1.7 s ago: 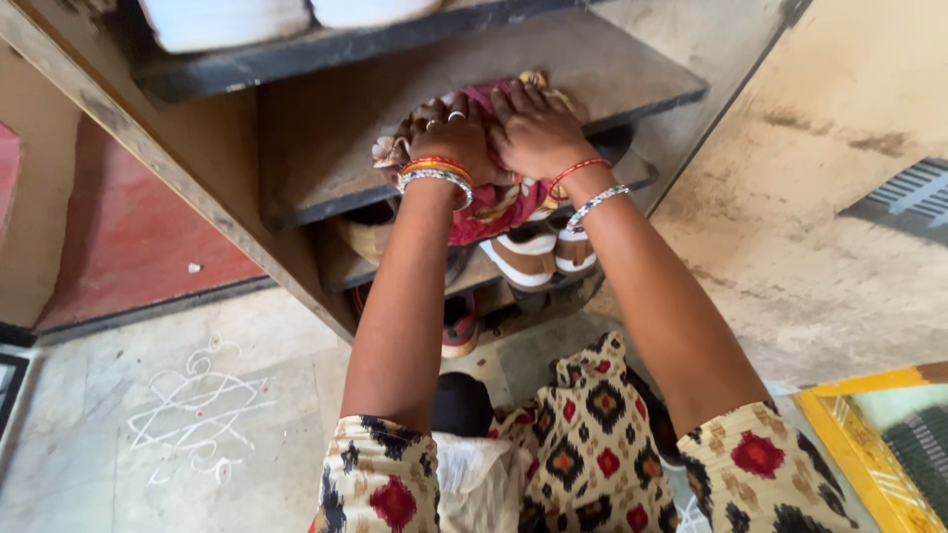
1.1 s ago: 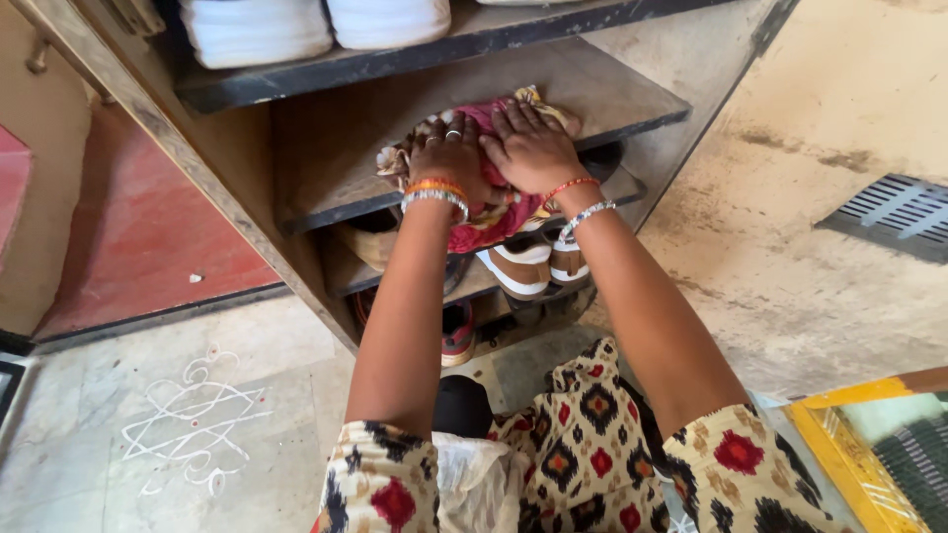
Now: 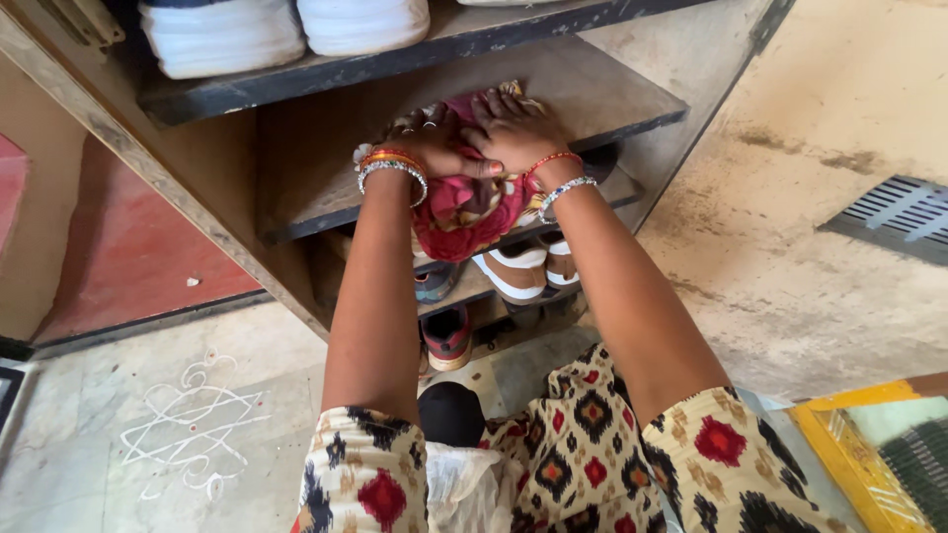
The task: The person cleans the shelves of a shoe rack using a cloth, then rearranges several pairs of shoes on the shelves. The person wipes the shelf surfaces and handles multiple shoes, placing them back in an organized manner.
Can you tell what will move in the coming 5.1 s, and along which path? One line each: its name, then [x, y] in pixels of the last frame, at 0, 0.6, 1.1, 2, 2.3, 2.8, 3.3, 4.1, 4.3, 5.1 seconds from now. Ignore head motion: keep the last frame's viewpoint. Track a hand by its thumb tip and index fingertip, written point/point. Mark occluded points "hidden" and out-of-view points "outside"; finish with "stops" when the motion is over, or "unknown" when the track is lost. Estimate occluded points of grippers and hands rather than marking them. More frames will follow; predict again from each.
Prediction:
red patterned cloth: [462, 178] [478, 185] [469, 178] [520, 161] [608, 116] [595, 118] [502, 170] [437, 193] [434, 162] [412, 172]
left hand: [494, 178]/[456, 115] [500, 224]/[461, 137] [501, 195]/[464, 116] [558, 212]/[519, 158] [656, 178]/[619, 91] [616, 169]/[593, 97] [518, 189]/[491, 149] [417, 213]/[427, 172] [410, 139]/[408, 140] [402, 190]/[376, 132]
right hand: [476, 141]/[477, 109] [487, 168]/[498, 129] [483, 134]/[488, 101] [542, 142]/[542, 119] [636, 113]/[636, 100] [614, 120]/[614, 102] [514, 137]/[520, 114] [473, 197]/[469, 164] [484, 133]/[471, 112] [432, 122]/[443, 145]

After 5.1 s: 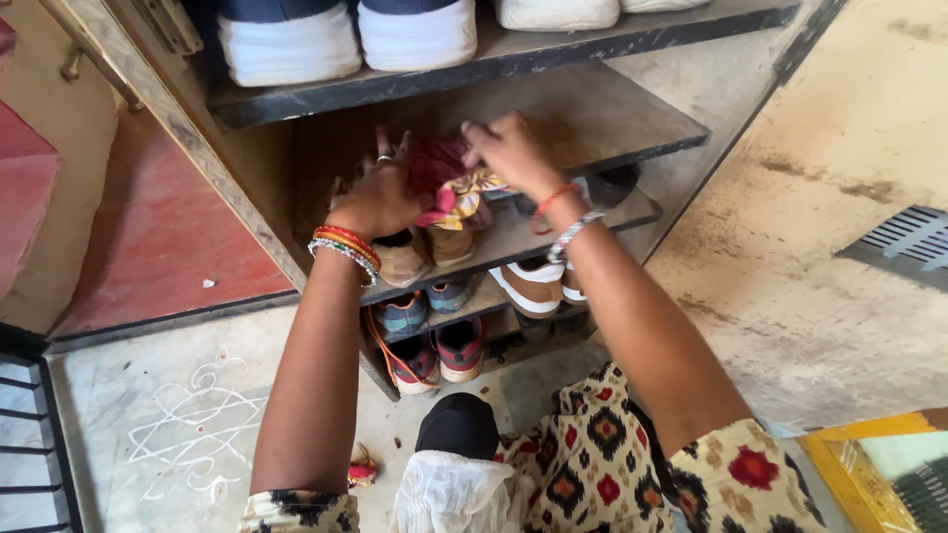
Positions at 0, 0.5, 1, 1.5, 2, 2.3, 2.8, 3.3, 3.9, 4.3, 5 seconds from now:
red patterned cloth: [441, 178] [383, 172] [513, 136] [629, 129] [538, 141] [461, 171] [477, 190] [639, 276] [678, 407] outside [945, 450]
left hand: [433, 194]/[410, 137] [382, 195]/[380, 184] [522, 139]/[495, 108] [637, 128]/[613, 101] [544, 147]/[528, 123] [462, 188]/[448, 157] [488, 213]/[463, 168] [627, 273]/[635, 244] [711, 316]/[705, 324] [688, 380]/[659, 398] [660, 373]/[623, 361]
right hand: [464, 130]/[471, 152] [394, 188]/[382, 148] [523, 149]/[508, 112] [640, 135]/[629, 103] [545, 147]/[536, 115] [471, 181]/[463, 146] [523, 213]/[489, 178] [629, 300]/[649, 246] [736, 438]/[740, 428] outside [879, 494]/[891, 490]

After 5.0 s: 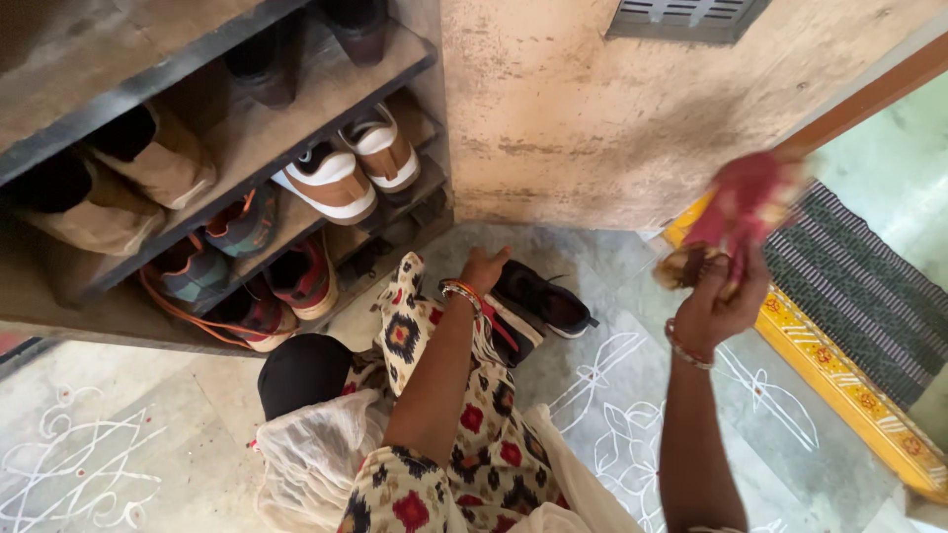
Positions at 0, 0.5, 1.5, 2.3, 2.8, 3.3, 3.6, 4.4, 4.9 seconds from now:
red patterned cloth: [736, 215] [549, 316] [540, 351] [524, 385] [520, 384] [506, 343] [520, 330] [491, 348] [475, 377]
pair of tan slip-on shoes: [116, 181] [116, 181] [116, 181] [116, 181] [116, 181] [116, 181] [101, 191] [70, 301] outside
left hand: [512, 245]/[482, 246] [510, 253]/[481, 250] [519, 262]/[493, 254] [509, 277]/[501, 276] [517, 279]/[503, 276] [206, 217]/[157, 204] [142, 199]/[120, 159] [182, 311]/[130, 306] outside
right hand: [697, 276]/[706, 268] [582, 330]/[585, 346] [502, 358]/[503, 339] [519, 347]/[514, 328] [527, 303]/[538, 303] [528, 330]/[545, 311] [535, 346]/[544, 341] [508, 335]/[513, 328] [453, 286]/[454, 277]

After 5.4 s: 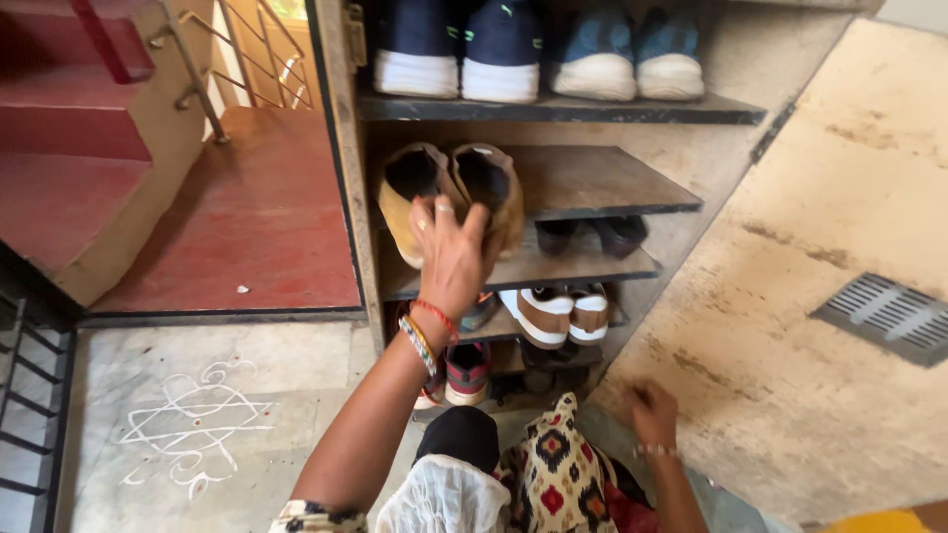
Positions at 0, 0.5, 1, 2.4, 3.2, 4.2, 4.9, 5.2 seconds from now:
pair of tan slip-on shoes: [450, 200] [445, 176] [443, 173] stops
pair of brown and white sneakers: [558, 312] [558, 312] [555, 317] [659, 338] [636, 210] [579, 163] [567, 165] [567, 165]
left hand: [499, 226]/[484, 209] [467, 176]/[464, 155] [478, 178]/[463, 158] [487, 180]/[463, 164] [549, 212]/[549, 179] [561, 191]/[559, 147] [527, 243]/[534, 216] [440, 344]/[440, 342]
right hand: [624, 386]/[626, 383] [564, 356]/[562, 351] [559, 321]/[575, 296] [719, 303]/[735, 323] [687, 193]/[698, 224] [622, 198]/[640, 157] [611, 235]/[624, 201] [513, 339]/[507, 334]

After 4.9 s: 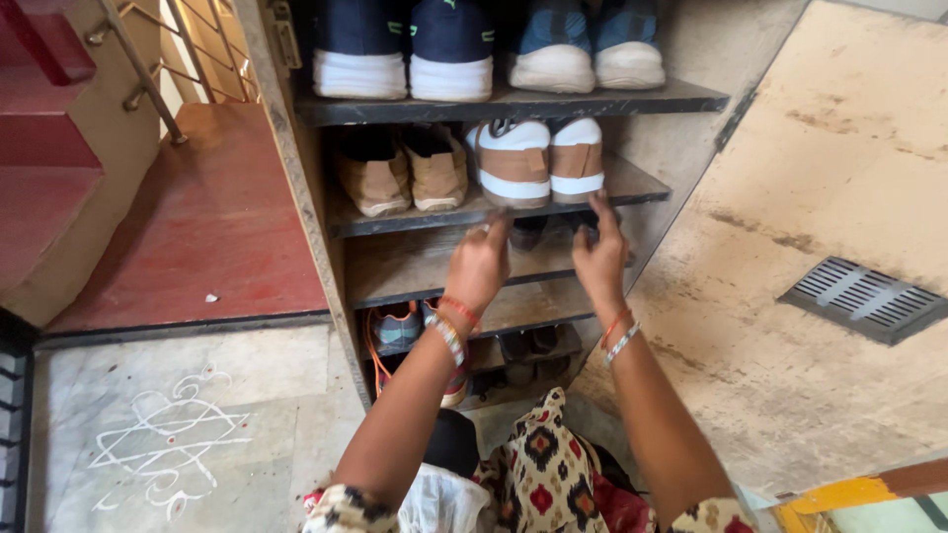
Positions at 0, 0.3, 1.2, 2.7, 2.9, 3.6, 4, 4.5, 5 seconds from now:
red and grey sneaker: hidden [402, 390] [394, 375] [408, 396] [407, 409] [382, 353] [372, 311] [382, 259] [397, 266]
red and grey sneaker: [442, 376] [442, 376] [439, 367] [514, 373] [554, 373] [483, 317] [448, 289] [446, 253] [448, 261]
left hand: [497, 243]/[503, 215] [412, 348]/[412, 346] [410, 388]/[405, 374] [411, 392]/[404, 382] [419, 384]/[402, 387] [394, 382]/[379, 361] [406, 339]/[401, 323] [416, 268]/[407, 244] [434, 270]/[418, 240]
right hand: [582, 231]/[594, 196] [488, 337]/[481, 332] [445, 398]/[437, 364] [530, 383]/[527, 360] [559, 375]/[565, 352] [504, 336]/[520, 322] [443, 322]/[454, 305] [440, 265]/[446, 255] [451, 268]/[457, 238]

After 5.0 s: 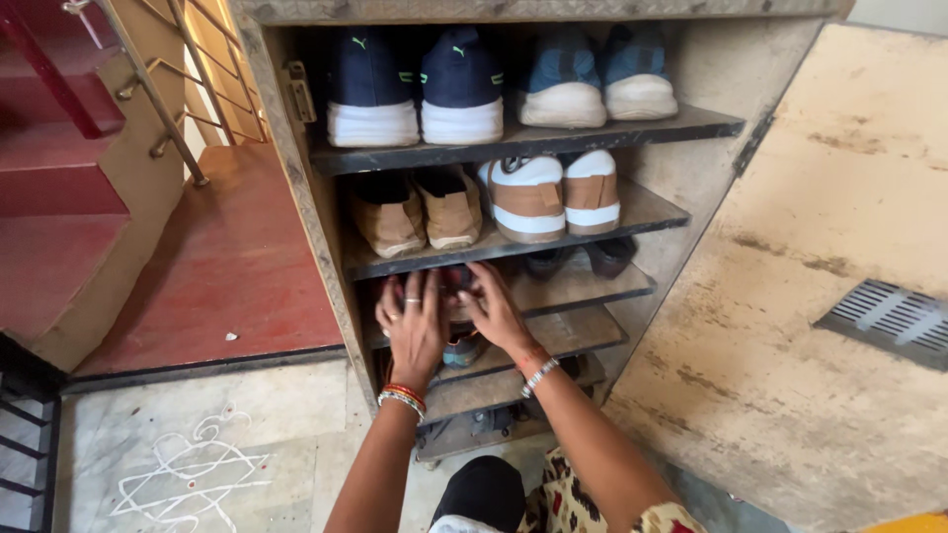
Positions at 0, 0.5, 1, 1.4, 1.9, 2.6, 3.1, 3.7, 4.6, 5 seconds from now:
small dark brown shoe: [545, 262] [545, 261] [568, 255] [563, 261] stops
pair of black sandals with white straps: [550, 366] [550, 366] [550, 366] [550, 366] [550, 366] [550, 366] [567, 358] [553, 356] [585, 368] [524, 327]
left hand: [449, 299]/[432, 270] [456, 297]/[446, 268] [457, 295]/[448, 267] [434, 367]/[435, 352] [415, 370]/[411, 348] [486, 380]/[496, 368] [537, 420]/[531, 415] [544, 400]/[524, 395] [539, 366]/[532, 359] [522, 351]/[507, 341]
right hand: [465, 297]/[471, 266] [518, 270]/[514, 260] [556, 269]/[545, 259] [494, 359]/[490, 363] [453, 366]/[445, 340] [582, 385]/[577, 379] [534, 373]/[541, 355] [541, 367]/[542, 360] [588, 369]/[586, 364] [520, 319]/[522, 315]

